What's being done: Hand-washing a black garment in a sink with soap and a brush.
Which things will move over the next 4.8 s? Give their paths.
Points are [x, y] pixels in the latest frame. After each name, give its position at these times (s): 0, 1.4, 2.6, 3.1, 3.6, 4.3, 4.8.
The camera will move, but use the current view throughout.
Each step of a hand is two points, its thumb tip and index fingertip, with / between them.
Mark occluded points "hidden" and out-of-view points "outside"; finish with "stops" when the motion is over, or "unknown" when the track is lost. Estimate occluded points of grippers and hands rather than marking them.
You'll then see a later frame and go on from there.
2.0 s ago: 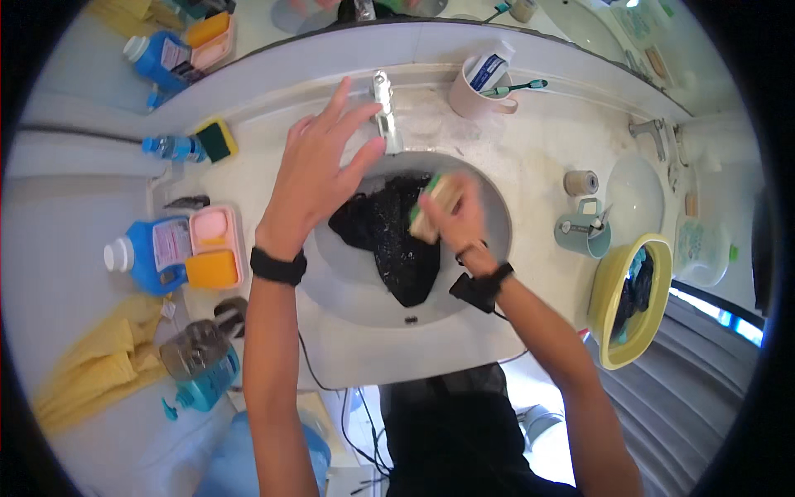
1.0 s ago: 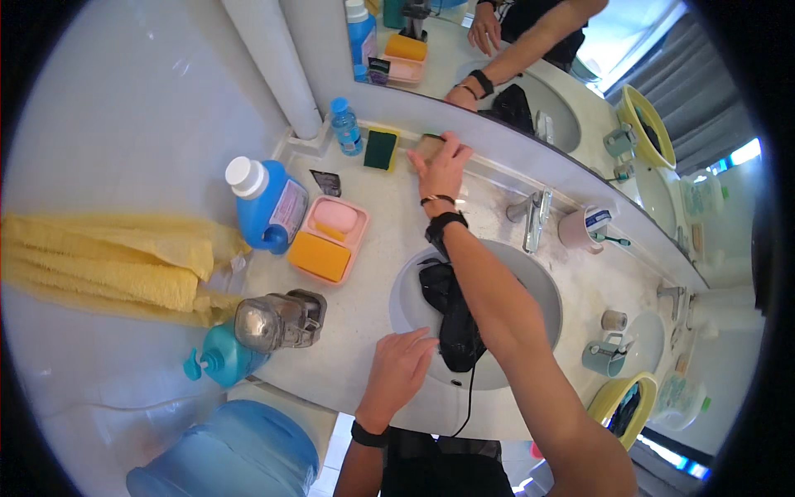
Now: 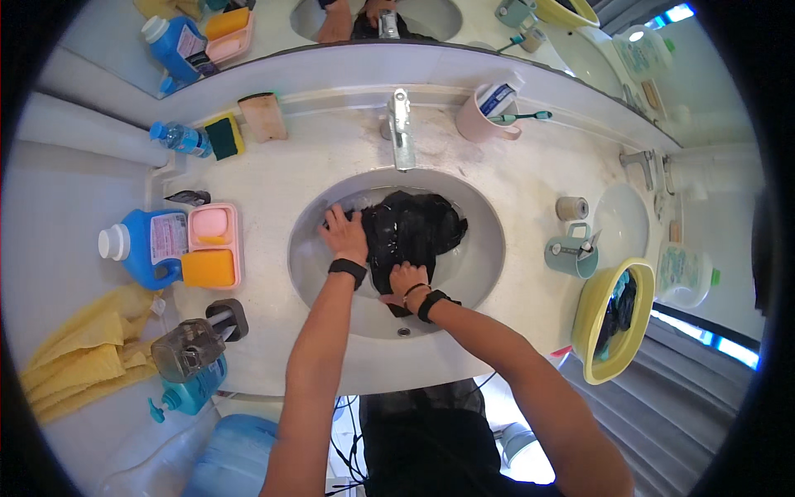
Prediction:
black garment: [405, 236] [437, 254] [388, 237] [377, 247] [384, 243] [381, 235] [390, 243]
left hand: [358, 229]/[354, 214] [398, 265]/[397, 230] [404, 260]/[370, 211] [375, 255]/[354, 230] [357, 220]/[322, 238] [353, 248]/[313, 234] [391, 263]/[372, 230]
right hand: [385, 301]/[400, 277] [439, 258]/[437, 227] [422, 249]/[395, 223] [394, 241]/[384, 222] [410, 197]/[430, 211] [423, 241]/[431, 207] [412, 256]/[394, 224]

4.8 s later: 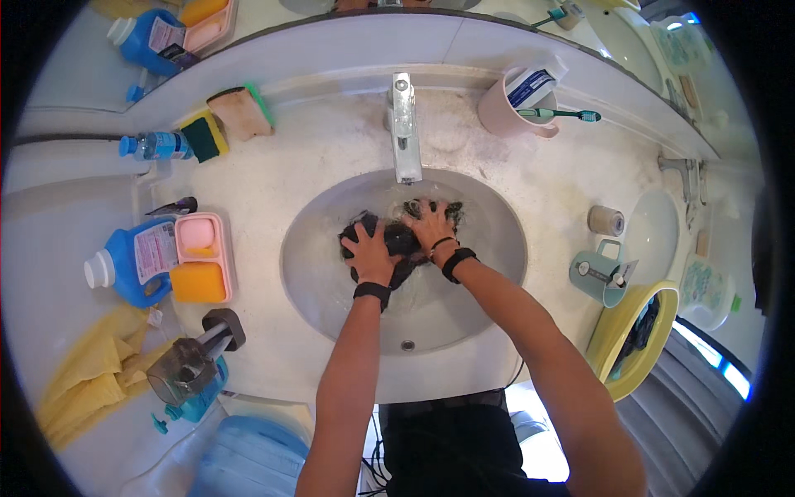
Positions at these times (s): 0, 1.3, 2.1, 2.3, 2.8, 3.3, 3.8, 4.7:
black garment: [399, 240] [378, 253] [383, 302] [390, 303] [399, 268] [431, 272] [456, 340] [452, 337]
left hand: [399, 262]/[379, 225] [344, 267]/[354, 237] [322, 267]/[355, 235] [342, 272]/[356, 240] [361, 247]/[375, 246] [398, 314]/[394, 288] [413, 314]/[447, 319] [429, 310]/[430, 285]
right hand: [423, 254]/[405, 218] [457, 231]/[432, 246] [446, 271]/[396, 284] [429, 307]/[385, 289] [427, 299]/[421, 275] [463, 284]/[451, 282] [476, 357]/[453, 346] [475, 367]/[431, 308]

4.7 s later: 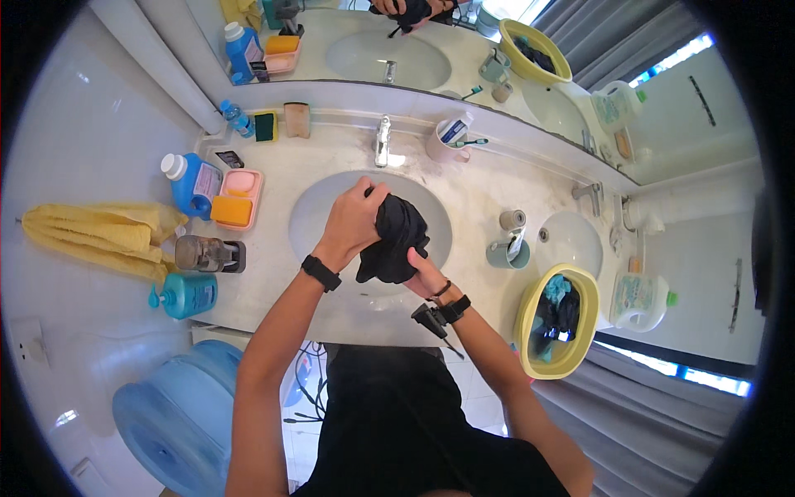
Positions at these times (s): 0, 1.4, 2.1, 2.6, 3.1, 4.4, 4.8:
black garment: [395, 237] [398, 247] [401, 225] [388, 239] [391, 259] [392, 253] [392, 230]
left hand: [384, 216]/[386, 194] [377, 233]/[387, 211] [372, 225]/[344, 175] [376, 247]/[371, 206] [380, 253]/[385, 221] [382, 233]/[409, 238] [367, 232]/[383, 210]
right hand: [408, 252]/[384, 234] [409, 260]/[391, 249] [409, 264]/[394, 246] [405, 292]/[386, 270] [376, 294]/[395, 225] [385, 286]/[373, 254] [386, 251]/[391, 231]

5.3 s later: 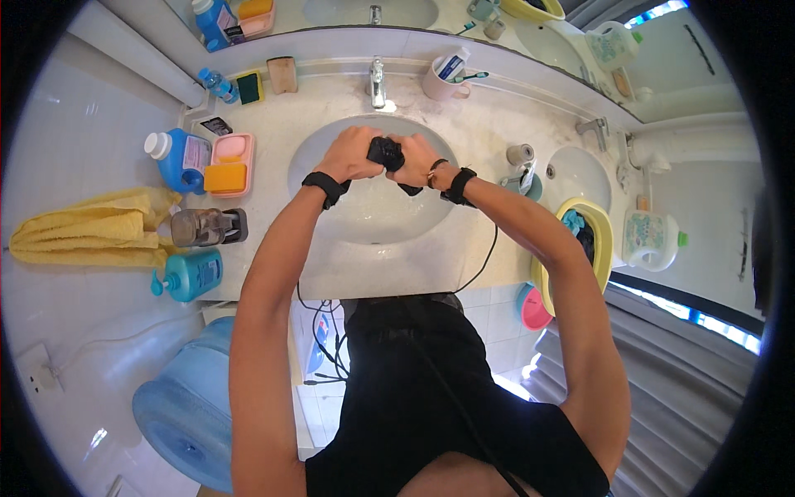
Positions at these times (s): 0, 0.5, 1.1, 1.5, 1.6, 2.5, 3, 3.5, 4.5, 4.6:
black garment: [388, 155] [383, 157] [405, 171] [416, 182] [416, 185] [391, 146] [363, 198] [327, 228] stops
left hand: [378, 164]/[377, 144] [370, 166]/[368, 149] [390, 173]/[381, 143] [387, 191]/[446, 192] [386, 190]/[444, 198] [380, 170]/[400, 127] [356, 212]/[355, 174] [343, 249]/[315, 219] stops
right hand: [390, 170]/[389, 150] [372, 192]/[381, 147] [397, 198]/[386, 176] [416, 226]/[394, 198] [415, 231]/[394, 204] [386, 174]/[380, 152] [360, 187]/[355, 186] [369, 192]/[370, 178] [426, 245]/[423, 213] [437, 258]/[439, 202]

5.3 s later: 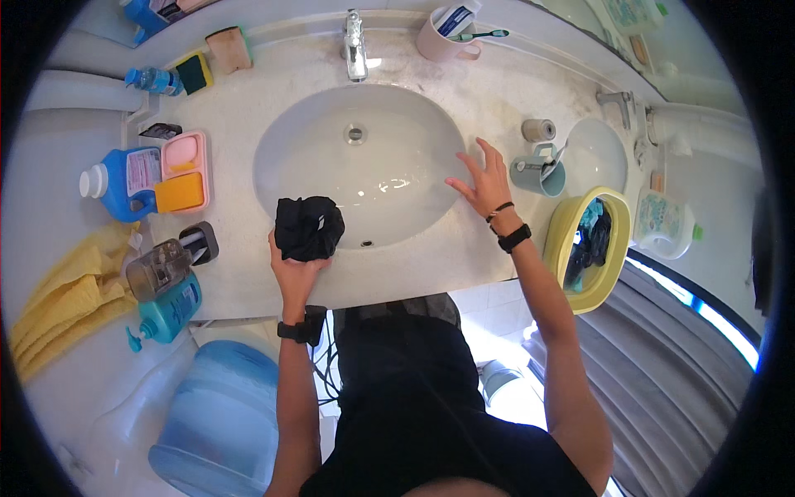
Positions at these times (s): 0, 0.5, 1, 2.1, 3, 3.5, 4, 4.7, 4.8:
right hand: [447, 190]/[457, 154] [439, 202]/[440, 168] [416, 228]/[414, 210] [428, 242]/[424, 215] [429, 242]/[418, 215] stops

